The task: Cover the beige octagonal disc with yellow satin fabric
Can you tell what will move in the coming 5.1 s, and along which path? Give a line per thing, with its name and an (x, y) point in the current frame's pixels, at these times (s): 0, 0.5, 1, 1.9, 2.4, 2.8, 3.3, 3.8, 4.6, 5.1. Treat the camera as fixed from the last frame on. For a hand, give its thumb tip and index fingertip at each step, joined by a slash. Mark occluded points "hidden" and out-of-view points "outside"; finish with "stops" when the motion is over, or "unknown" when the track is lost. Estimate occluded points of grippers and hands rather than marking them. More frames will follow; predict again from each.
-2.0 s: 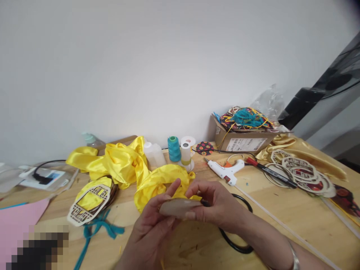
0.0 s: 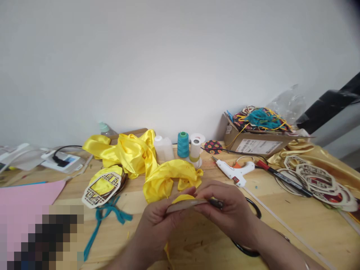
beige octagonal disc: (186, 205) (190, 212) (191, 212) (186, 200) (190, 202) (189, 202) (185, 195) (185, 193) (186, 196) (188, 197)
small yellow satin cutout: (183, 198) (189, 206) hidden hidden hidden (201, 221) (197, 213) (197, 208) hidden hidden
left hand: (188, 208)/(193, 192) (192, 215)/(202, 204) (192, 216)/(197, 216) (186, 203)/(187, 191) (189, 208)/(189, 189) (189, 203)/(190, 187) (185, 198)/(186, 183) (184, 196)/(185, 180) (186, 198)/(186, 182) (183, 196)/(189, 187)
right hand: (197, 207)/(193, 205) (194, 201)/(192, 207) (192, 192)/(192, 202) (200, 192)/(198, 197) (202, 190)/(199, 195) (199, 187)/(203, 201) (196, 205)/(196, 206) (200, 201)/(195, 202) (200, 190)/(203, 201) (199, 196)/(202, 200)

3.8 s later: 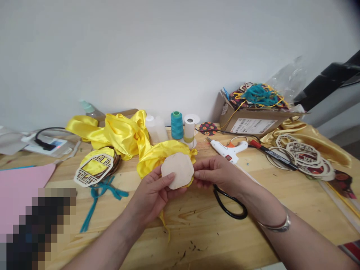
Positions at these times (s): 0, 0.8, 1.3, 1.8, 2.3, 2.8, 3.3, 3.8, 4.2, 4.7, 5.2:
beige octagonal disc: (178, 170) (178, 172) (181, 173) (181, 173) (188, 182) (186, 179) (187, 179) (182, 193) (180, 194) (179, 188) (178, 185)
small yellow satin cutout: (190, 183) hidden hidden hidden (195, 170) (195, 169) (192, 167) (182, 188) (178, 189) (180, 183) (178, 181)
left hand: (177, 173)/(178, 159) (178, 175)/(179, 161) (176, 173)/(182, 165) (178, 177)/(181, 164) (179, 188)/(186, 181) (178, 188)/(185, 176) (178, 186)/(176, 169) (188, 202)/(187, 167) (185, 195)/(177, 193) (184, 188)/(190, 180) (185, 187)/(194, 176)
right hand: (192, 176)/(188, 177) (192, 166)/(195, 176) (191, 172)/(195, 176) (192, 173)/(195, 175) (198, 188)/(187, 173) (194, 179)/(189, 171) (194, 175)/(194, 178) (194, 185)/(188, 188) (192, 188)/(185, 189) (189, 185)/(182, 184) (188, 184)/(182, 185)

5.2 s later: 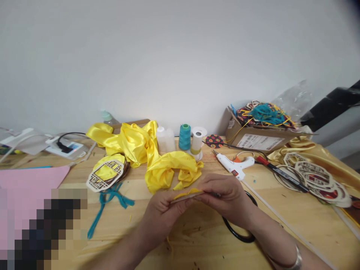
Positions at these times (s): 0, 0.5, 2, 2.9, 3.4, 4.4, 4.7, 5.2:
left hand: (193, 201)/(202, 190) (192, 204)/(201, 202) (188, 189)/(191, 182) (175, 175)/(198, 187) (186, 199)/(196, 191) stops
right hand: (197, 198)/(190, 198) (203, 189)/(198, 191) (198, 200)/(197, 192) (199, 194)/(201, 196) (199, 194)/(203, 196) (199, 191)/(205, 195) (199, 191)/(202, 194) (199, 192)/(202, 194)

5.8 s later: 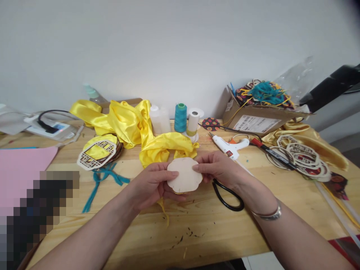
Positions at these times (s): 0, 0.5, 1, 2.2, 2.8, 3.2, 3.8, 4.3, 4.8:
beige octagonal disc: (184, 175) (185, 174) (184, 174) (185, 172) (186, 172) (178, 183) (179, 181) (179, 177) (181, 172)
small yellow satin cutout: hidden hidden hidden (195, 158) (190, 160) (181, 177) (180, 177) (181, 172) (187, 164)
left hand: (180, 174)/(189, 168) (182, 175)/(190, 170) (181, 174)/(189, 163) (185, 174)/(191, 161) (183, 175)/(190, 164) (186, 189)/(183, 149) (177, 188)/(167, 184) (183, 180)/(195, 167) (182, 175)/(187, 176)
right hand: (192, 168)/(195, 171) (193, 167)/(196, 171) (193, 165)/(198, 171) (192, 169)/(196, 177) (195, 166)/(192, 172) (196, 181)/(188, 181) (194, 179)/(184, 176) (193, 176)/(186, 173) (188, 172)/(190, 173)

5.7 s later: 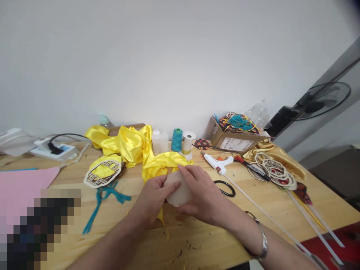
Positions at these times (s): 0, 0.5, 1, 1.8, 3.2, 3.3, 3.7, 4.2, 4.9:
beige octagonal disc: (178, 190) (182, 212) (191, 222) stops
small yellow satin cutout: (182, 184) (180, 188) (183, 191) (183, 188) (182, 186) (176, 180) (172, 184) (167, 176) (183, 219)
crumpled yellow satin remnant: (164, 163) (164, 163) (164, 163) (164, 163) (164, 163) (164, 163) (164, 163) (164, 163) (147, 162)
black scissors: (218, 192) (218, 192) (218, 192) (218, 192) (218, 192) (218, 192) (218, 192) (215, 194) (211, 191)
left hand: (182, 182)/(182, 184) (181, 185)/(181, 187) (180, 182)/(184, 172) (184, 182)/(187, 178) (181, 179)/(185, 178) (176, 174)/(178, 172) (176, 177)/(177, 179) (166, 170)/(167, 171) (178, 218)/(179, 218)
right hand: (179, 210)/(177, 168) (183, 242)/(185, 192) (186, 233)/(190, 187) (185, 174)/(186, 179) (191, 171)/(190, 176) (195, 170)/(191, 173) (220, 198)/(214, 189) (215, 193)/(207, 183) (155, 143)/(152, 150)

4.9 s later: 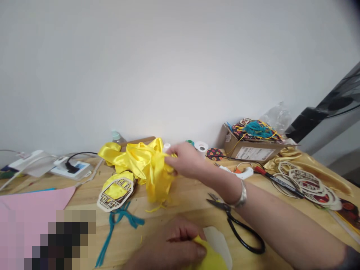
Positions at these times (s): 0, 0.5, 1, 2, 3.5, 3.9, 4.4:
small yellow satin cutout: (208, 256) (199, 222) (198, 210) (203, 218) (217, 251) (206, 212) (200, 213)
crumpled yellow satin remnant: (160, 178) (164, 161) (164, 161) (164, 161) (157, 162) (159, 166) (159, 166)
black scissors: (235, 217) (235, 217) (241, 214) (290, 199) stops
left hand: (202, 255)/(203, 255) (199, 206)/(202, 213) (199, 201)/(199, 207) (206, 209)/(208, 210) (175, 186)/(160, 173) (189, 193)/(190, 189) (200, 211)/(194, 208)
right hand: (168, 159)/(166, 167) (174, 126)/(172, 126) (254, 228)/(241, 212) (212, 222)/(203, 190) (215, 238)/(210, 239) (208, 202)/(205, 206) (199, 186)/(203, 200)

